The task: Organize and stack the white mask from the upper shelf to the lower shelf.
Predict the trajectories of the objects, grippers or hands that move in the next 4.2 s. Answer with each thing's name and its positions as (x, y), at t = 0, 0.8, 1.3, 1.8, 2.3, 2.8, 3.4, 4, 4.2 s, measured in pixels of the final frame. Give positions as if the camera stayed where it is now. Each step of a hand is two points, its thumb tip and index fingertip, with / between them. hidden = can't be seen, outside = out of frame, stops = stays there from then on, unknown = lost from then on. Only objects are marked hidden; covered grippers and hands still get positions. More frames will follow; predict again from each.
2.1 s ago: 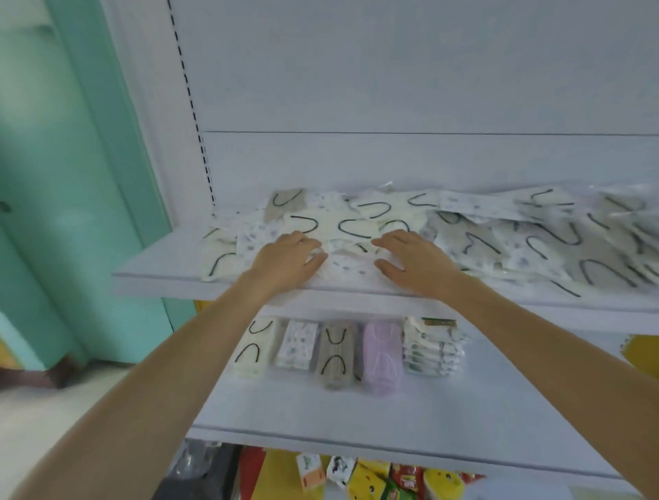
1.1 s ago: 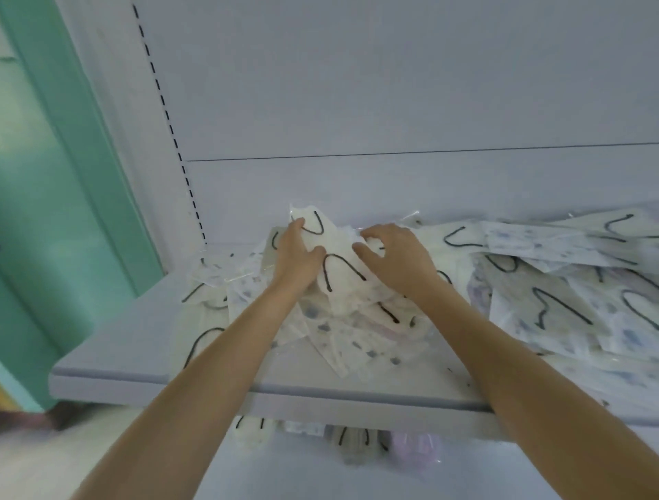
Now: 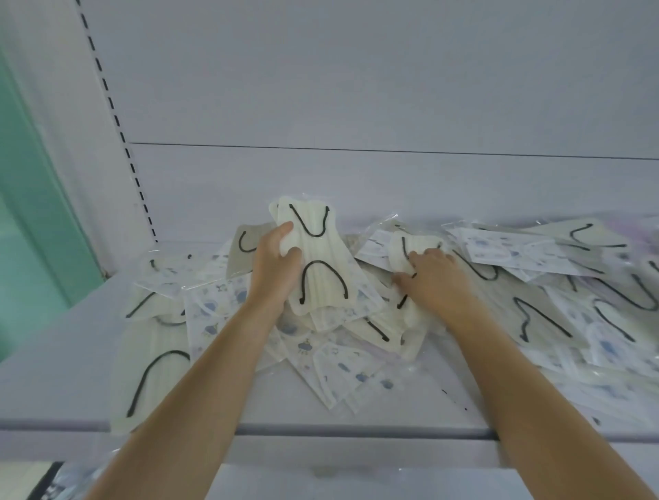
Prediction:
stack of white masks with black ear loops: (315, 255) (337, 258) (316, 263) (309, 260) (312, 245) (313, 261) (311, 262) (338, 275) (323, 262)
left hand: (289, 252)/(286, 220) (317, 222)/(324, 220) (293, 260)/(267, 208) (285, 261)/(260, 204) (312, 242)/(300, 230) (305, 262)/(261, 201) (299, 261)/(282, 211) (327, 250)/(327, 232) (290, 258)/(293, 218)
right hand: (397, 270)/(412, 267) (392, 211)/(373, 217) (357, 330)/(365, 258) (399, 248)/(403, 249) (345, 263)/(345, 266) (370, 287)/(378, 254) (372, 282)/(369, 280) (340, 279)/(323, 262) (372, 268)/(370, 266)

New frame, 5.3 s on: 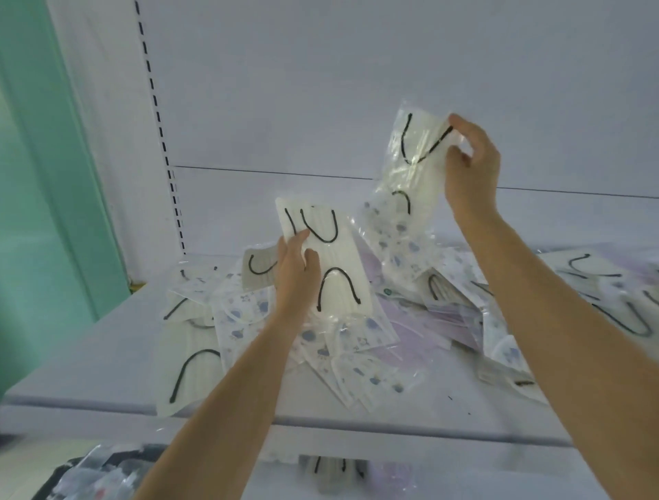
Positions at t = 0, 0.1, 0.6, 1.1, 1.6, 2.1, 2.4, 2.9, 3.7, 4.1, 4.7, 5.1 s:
stack of white masks with black ear loops: (327, 258) (325, 250) (347, 232) (226, 318) outside outside (242, 459) (217, 428) (189, 451) stops
stack of white masks with black ear loops: (191, 356) (191, 356) (191, 356) (191, 356) (191, 356) (191, 356) (191, 356) (191, 356) (191, 356) (191, 356) (191, 356) (167, 357)
grey mask with black ear loops: (261, 267) (261, 267) (261, 267) (261, 267) (261, 267) (261, 267) (261, 267) (261, 267) (261, 267) (261, 267) (261, 267) (244, 286)
left hand: (304, 249)/(306, 227) (306, 236)/(302, 218) (335, 203)/(332, 197) (223, 310)/(184, 244) outside/(227, 495) outside (222, 498)/(223, 455) (205, 455)/(212, 429) (160, 484)/(175, 452) outside/(105, 499) (180, 394)/(202, 376) (173, 359)/(170, 324)
right hand: (457, 156)/(448, 118) (470, 144)/(473, 94) (380, 209)/(377, 167) (260, 280)/(285, 232) outside outside (270, 488)/(273, 451) (232, 463)/(235, 442) outside/(218, 464) outside (240, 369)/(264, 355) (258, 320)/(267, 307)

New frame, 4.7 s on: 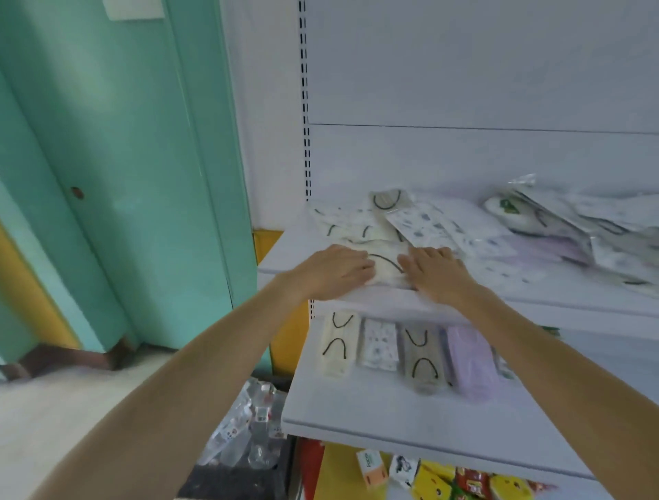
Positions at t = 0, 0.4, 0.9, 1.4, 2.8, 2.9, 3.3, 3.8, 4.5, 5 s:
stack of white masks with black ear loops: (377, 265) (338, 260) (320, 261) (291, 237) (320, 184) (331, 198) (334, 190) (354, 182) (316, 358) (347, 381)
grey mask with black ear loops: (391, 206) (395, 212) (412, 199) (426, 201) stops
left hand: (371, 271)/(372, 268) (350, 256)/(335, 237) (337, 254)/(321, 231) (295, 239)/(309, 219) (312, 191)/(305, 173) (321, 200)/(316, 183) (325, 186)/(326, 177) (336, 185)/(310, 146) (298, 366)/(289, 323) (338, 385)/(331, 366)
right hand: (403, 261)/(406, 261) (403, 235)/(404, 228) (364, 215)/(377, 215) (370, 213)/(377, 227) (378, 208)/(389, 221) (380, 195)/(388, 213) (397, 166)/(390, 184) (368, 185)/(391, 157) (325, 361)/(322, 338) (364, 402)/(365, 378)

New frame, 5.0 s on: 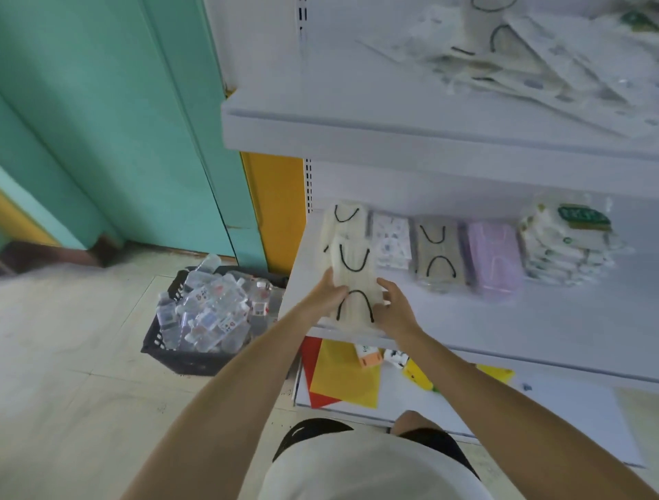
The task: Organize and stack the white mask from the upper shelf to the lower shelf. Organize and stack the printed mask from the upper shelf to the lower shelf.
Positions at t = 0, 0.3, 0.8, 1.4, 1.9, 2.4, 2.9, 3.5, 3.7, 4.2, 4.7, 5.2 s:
stack of white masks with black ear loops: (355, 282) (350, 236) (347, 231) (365, 243) stops
stack of blue-printed masks: hidden hidden hidden hidden hidden outside (596, 30) outside outside outside outside outside
left hand: (345, 286)/(335, 266) (330, 237)/(326, 218) (339, 239)/(325, 223) (345, 263)/(338, 240) outside/(635, 202) (617, 70)/(599, 49) outside (537, 5)/outside (530, 11)/outside (496, 9)/outside (513, 23)/outside outside
right hand: (376, 305)/(377, 279) (367, 256)/(362, 247) (352, 257)/(352, 245) (389, 314)/(384, 286) outside/(630, 254) outside (588, 65)/(599, 58) outside (586, 63)/(595, 38) (622, 32)/outside (589, 43)/outside outside

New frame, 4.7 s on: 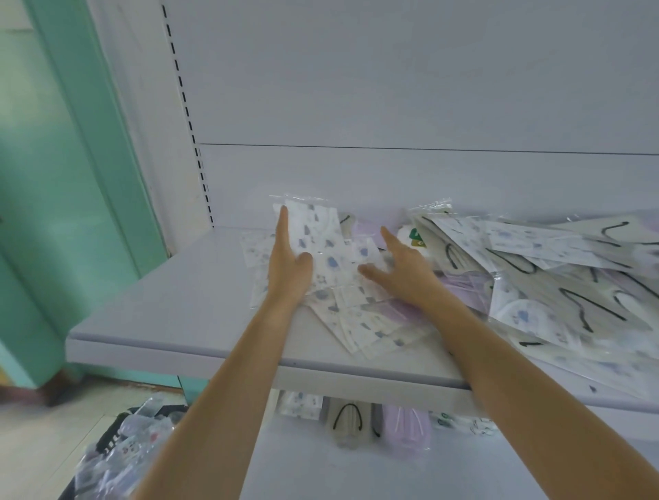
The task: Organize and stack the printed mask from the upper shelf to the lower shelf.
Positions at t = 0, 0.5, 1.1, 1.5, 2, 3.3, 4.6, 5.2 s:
stack of blue-printed masks: (315, 240) (317, 237) (262, 245) (249, 249) (240, 254) (242, 253) (216, 252) (213, 266)
grey mask with black ear loops: (346, 223) (346, 223) (346, 223) (346, 223) (349, 236) (411, 250) stops
left hand: (300, 256)/(286, 205) (320, 227)/(327, 230) (247, 260)/(255, 231) (244, 236)/(252, 244) (229, 260)/(206, 224) (232, 243)/(229, 230) (213, 260)/(151, 239) (196, 272)/(185, 241)
right hand: (362, 263)/(382, 227) (393, 226)/(394, 207) (323, 314)/(316, 295) (343, 205)/(329, 211) (324, 261)/(332, 256) (320, 234)/(320, 245) (321, 272)/(328, 284) (276, 270)/(290, 284)

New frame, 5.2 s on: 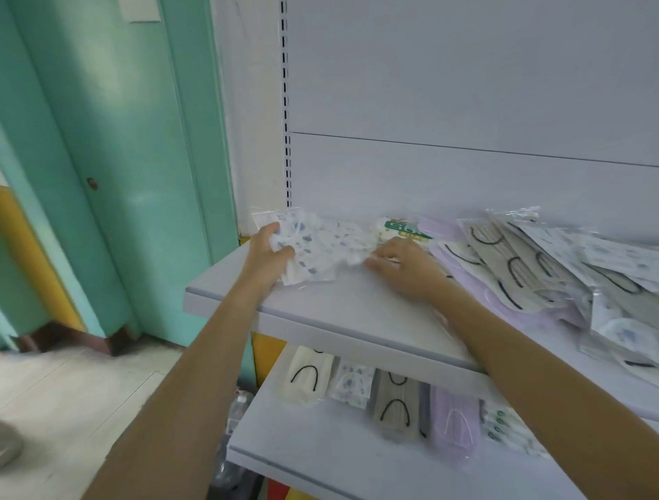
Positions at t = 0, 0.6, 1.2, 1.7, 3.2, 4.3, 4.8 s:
stack of blue-printed masks: (304, 245) (309, 251) (291, 242) (307, 242) (361, 375) (355, 369) (359, 392)
left hand: (288, 250)/(279, 220) (295, 250)/(296, 230) (276, 236)/(264, 220) (289, 255)/(246, 202) (341, 402)/(341, 370) (348, 399)/(343, 368) (341, 436)/(330, 395)
right hand: (364, 256)/(374, 271) (335, 233)/(331, 232) (354, 206)/(355, 212) (339, 257)/(359, 212) (366, 392)/(371, 371) (349, 401)/(362, 375) (369, 472)/(370, 420)

